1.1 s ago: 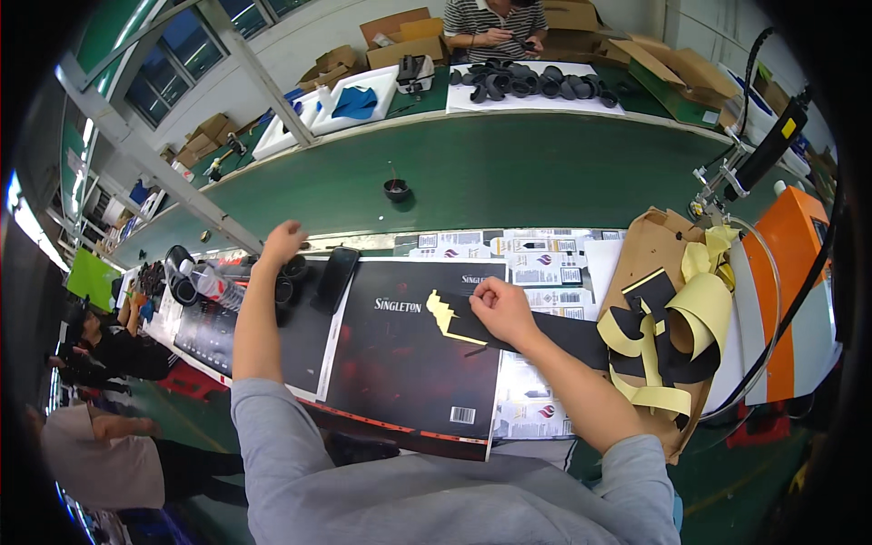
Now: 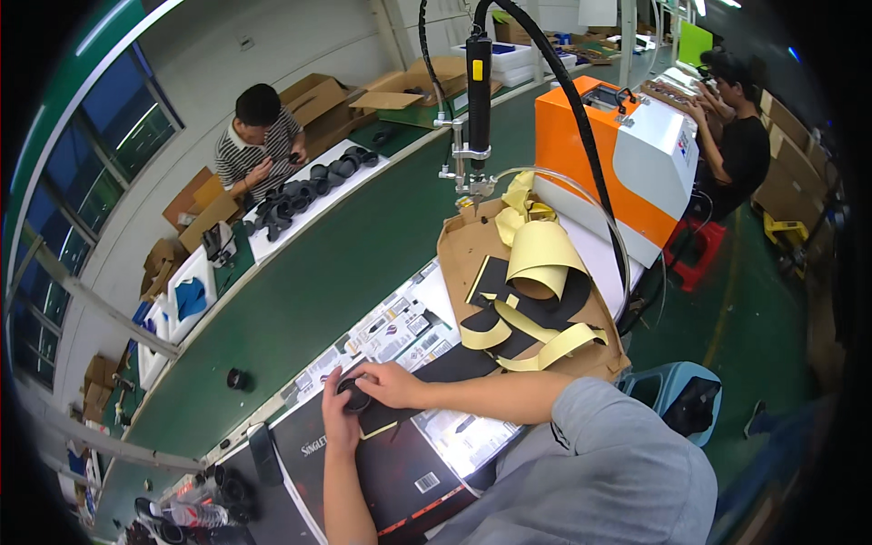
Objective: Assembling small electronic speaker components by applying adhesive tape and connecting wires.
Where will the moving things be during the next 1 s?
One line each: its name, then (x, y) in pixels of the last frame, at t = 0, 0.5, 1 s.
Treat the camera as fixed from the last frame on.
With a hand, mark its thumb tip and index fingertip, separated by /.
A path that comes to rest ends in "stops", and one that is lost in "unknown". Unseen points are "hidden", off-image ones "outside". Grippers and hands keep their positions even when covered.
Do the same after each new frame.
black round speaker housing: (354, 395) (324, 394) (327, 394)
left hand: (349, 394)/(341, 369) (300, 394)/(322, 375) (303, 389)/(321, 375)
right hand: (359, 384)/(353, 375) (368, 389)/(376, 387) (379, 416)/(370, 411)

